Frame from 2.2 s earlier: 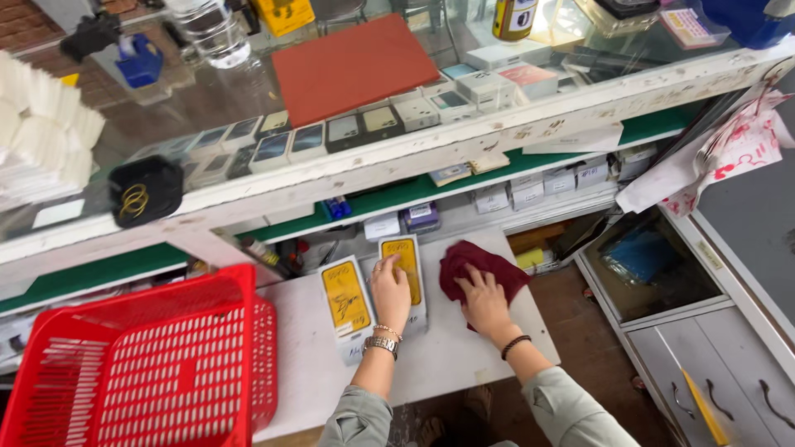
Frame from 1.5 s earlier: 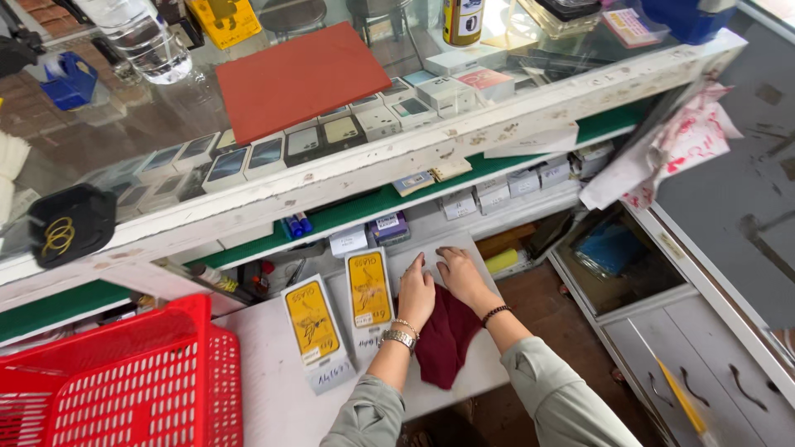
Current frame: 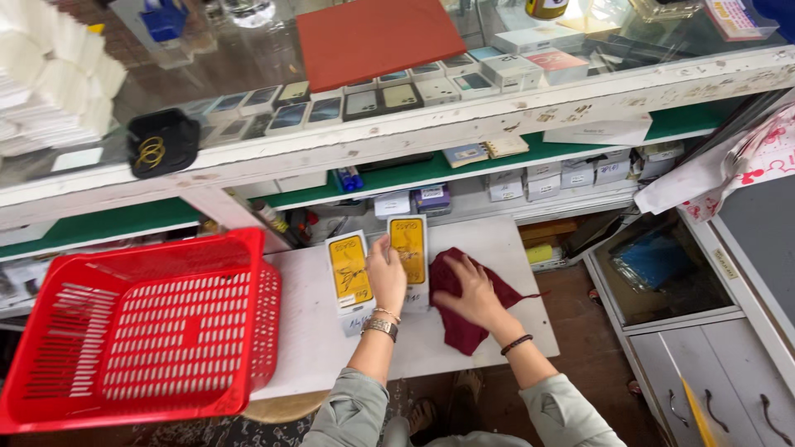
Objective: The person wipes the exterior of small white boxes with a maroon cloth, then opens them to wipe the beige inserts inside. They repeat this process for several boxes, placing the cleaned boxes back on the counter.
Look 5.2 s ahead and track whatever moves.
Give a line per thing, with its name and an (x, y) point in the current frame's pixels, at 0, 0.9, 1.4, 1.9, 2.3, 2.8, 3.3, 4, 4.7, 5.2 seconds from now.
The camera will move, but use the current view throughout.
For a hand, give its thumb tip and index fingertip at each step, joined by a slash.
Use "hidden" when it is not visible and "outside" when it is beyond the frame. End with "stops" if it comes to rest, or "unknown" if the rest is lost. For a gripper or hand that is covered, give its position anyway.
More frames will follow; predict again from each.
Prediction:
maroon cloth: (470, 302) (434, 268) (433, 253) (448, 243) (450, 230) (452, 237) (433, 234) (408, 230) (420, 236) (432, 217)
white box with yellow label: (409, 258) (412, 243) (404, 242) (424, 255) (436, 294) (422, 257) (412, 261) (427, 292) (396, 237) (417, 265)
left hand: (392, 247)/(389, 235) (401, 254)/(378, 244) (411, 239)/(422, 241) (421, 249)/(426, 254) (437, 279)/(437, 269) (412, 251)/(426, 262) (408, 262)/(417, 263) (429, 281)/(399, 267) (392, 225)/(403, 235) (411, 260)/(419, 268)
right hand: (439, 299)/(448, 259) (441, 286)/(445, 255) (422, 257)/(431, 233) (449, 250)/(455, 232) (443, 237)/(449, 213) (452, 243)/(458, 226) (430, 232)/(442, 216) (406, 238)/(410, 220) (419, 235)/(420, 219) (448, 203)/(435, 213)

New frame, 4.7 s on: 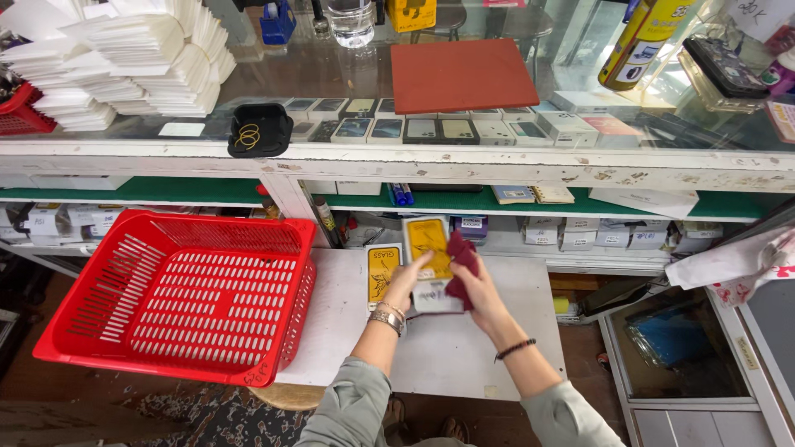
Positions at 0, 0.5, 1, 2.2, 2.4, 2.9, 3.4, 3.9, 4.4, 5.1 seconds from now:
maroon cloth: (462, 266) (477, 250) (496, 262) (496, 314) (496, 314) (496, 314) (496, 314) (485, 313) (502, 336) (502, 336)
white box with yellow label: (431, 261) (449, 292) (445, 280) (427, 252) (429, 251) (408, 234) (385, 234) (425, 257) (473, 266) (590, 283)
left hand: (432, 249)/(438, 260) (447, 287)/(450, 296) (439, 271)/(450, 280) (437, 275)/(400, 246) (441, 277)/(404, 243) (415, 253)/(381, 225) (365, 237)/(388, 226) (395, 249)/(433, 247) (455, 257)/(470, 261) (488, 281)/(477, 271)
right hand: (456, 264)/(458, 249) (490, 239)/(474, 245) (499, 246)/(478, 239) (480, 270)/(436, 262) (477, 268)/(433, 258) (449, 291)/(439, 276) (446, 294)/(448, 289) (470, 336)/(478, 288) (506, 300)/(508, 286) (562, 307)/(601, 295)

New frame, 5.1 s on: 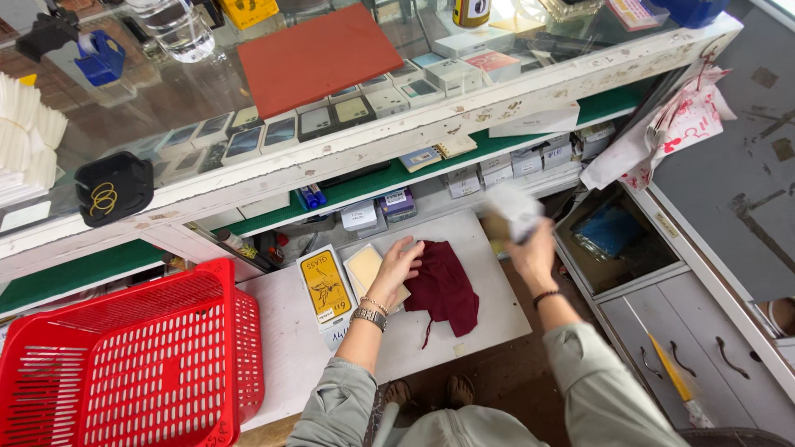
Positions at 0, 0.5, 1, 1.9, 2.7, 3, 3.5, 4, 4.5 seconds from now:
maroon cloth: (443, 286) (447, 302) (419, 257) (479, 217) (474, 280) (467, 295) stops
white box with yellow label: (513, 211) (392, 247) (386, 223) (417, 236) (401, 229) (425, 241) (409, 249) (397, 233) (320, 281)
stack of beige inserts: (371, 273) (371, 273) (371, 273) (371, 273) (371, 273) (371, 273) (361, 278) (334, 283) (325, 286)
left hand: (422, 244)/(413, 237) (379, 238)/(391, 237) (401, 231)/(388, 228) (425, 254)/(400, 228) (384, 218)/(396, 221) (419, 230)/(402, 236) (377, 296)/(375, 276) (362, 271)/(357, 263) (307, 270)/(280, 261)
right hand: (497, 242)/(525, 218) (430, 284)/(430, 246) (436, 264)/(424, 235) (468, 209)/(457, 183) (477, 274)/(472, 247) (460, 248)/(458, 239) (421, 251)/(426, 242) (425, 241)/(427, 232) (371, 270)/(386, 255)

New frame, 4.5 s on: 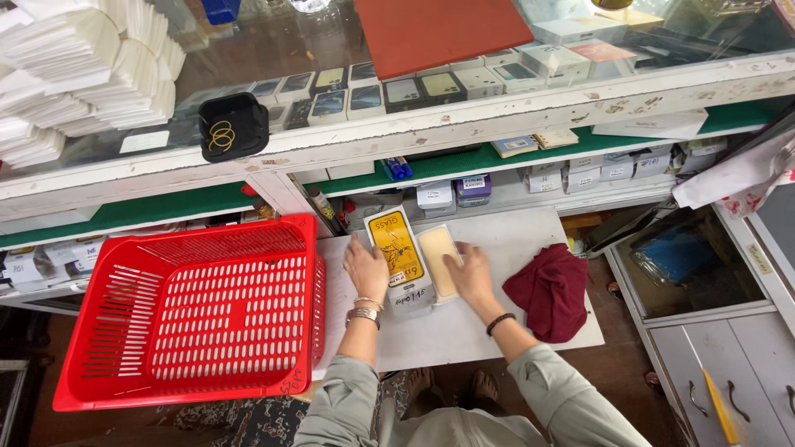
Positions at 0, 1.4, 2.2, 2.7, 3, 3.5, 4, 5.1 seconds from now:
maroon cloth: (551, 292) (551, 292) (546, 227) (560, 240) (565, 284) stops
stack of beige inserts: (440, 261) (485, 237) (486, 236) (487, 228) (479, 228) (444, 252) (436, 249) (433, 253)
beige insert sheet: hidden hidden hidden hidden hidden (521, 234) (503, 258) (503, 258)
left hand: (376, 241)/(350, 228) (482, 231)/(476, 225) (484, 254)/(471, 231) (485, 247)/(465, 225) (484, 238)/(467, 219) (437, 238)/(437, 235) (436, 239)/(426, 234) (427, 250)/(438, 240)
right hand: (440, 253)/(455, 240) (514, 240)/(517, 225) (513, 215)/(514, 190) (532, 233)/(543, 217) (508, 249)/(515, 228) (500, 233)/(502, 226) (460, 242)/(464, 245) (471, 238)/(469, 224)

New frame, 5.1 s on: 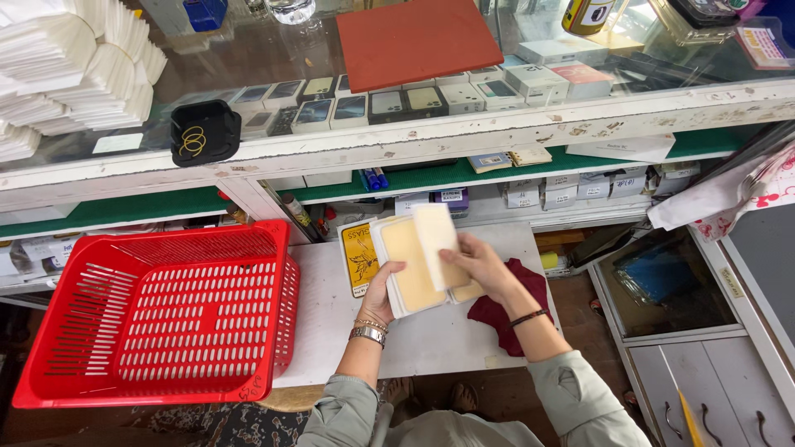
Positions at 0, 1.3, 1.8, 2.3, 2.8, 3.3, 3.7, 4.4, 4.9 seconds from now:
stack of beige inserts: (406, 266) (393, 262) (392, 261) (392, 259) (426, 274) (420, 272) (411, 269) (410, 261) (404, 257)
beige insert sheet: (440, 246) (453, 272) (442, 275) hidden hidden hidden hidden hidden hidden
beige insert sheet: hidden hidden (460, 261) (460, 286) hidden hidden hidden hidden hidden
beige insert sheet: hidden hidden hidden (418, 255) (463, 264) hidden hidden hidden hidden
beige insert sheet: hidden hidden hidden hidden hidden (461, 262) (469, 288) hidden hidden
beige insert sheet: hidden hidden hidden hidden hidden hidden (434, 263) (460, 273) (468, 289)
left hand: (402, 261)/(415, 252) (387, 256)/(402, 250) (386, 256)/(400, 248) (401, 255)/(405, 244) (428, 271)/(431, 263) (417, 269)/(422, 261) (428, 265)/(427, 253) (411, 263)/(412, 251) (398, 254)/(404, 244)
right hand: (444, 252)/(445, 237) (450, 275)/(468, 241) (452, 263)/(467, 236) (426, 262)/(428, 252) (447, 273)/(464, 247) (456, 266)/(475, 238) (445, 251)/(442, 252) (453, 276)/(467, 241) (465, 246)/(472, 232)

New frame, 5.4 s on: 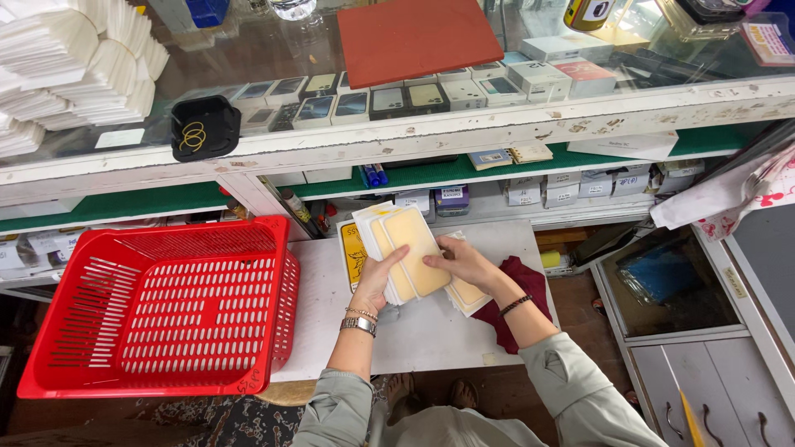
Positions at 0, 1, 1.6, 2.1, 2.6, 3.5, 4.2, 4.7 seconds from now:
beige insert sheet: (419, 251) (470, 283) hidden hidden hidden hidden hidden hidden
beige insert sheet: hidden (459, 239) (468, 286) hidden hidden hidden hidden hidden
beige insert sheet: hidden hidden (425, 240) (462, 265) hidden hidden hidden hidden
beige insert sheet: hidden hidden hidden hidden hidden hidden (462, 261) (469, 285)
left hand: (404, 248)/(404, 237) (387, 246)/(400, 238) (402, 240)/(408, 236) (400, 245)/(399, 235) (391, 237)/(397, 232) (399, 243)/(398, 234) (391, 238)/(391, 232) (393, 233)/(402, 229)
right hand: (435, 249)/(432, 240) (461, 242)/(471, 224) (435, 239)/(439, 227) (458, 264)/(471, 238) (463, 261)/(477, 236) (466, 272)/(469, 242) (467, 271)/(474, 241) (455, 239)/(455, 227)

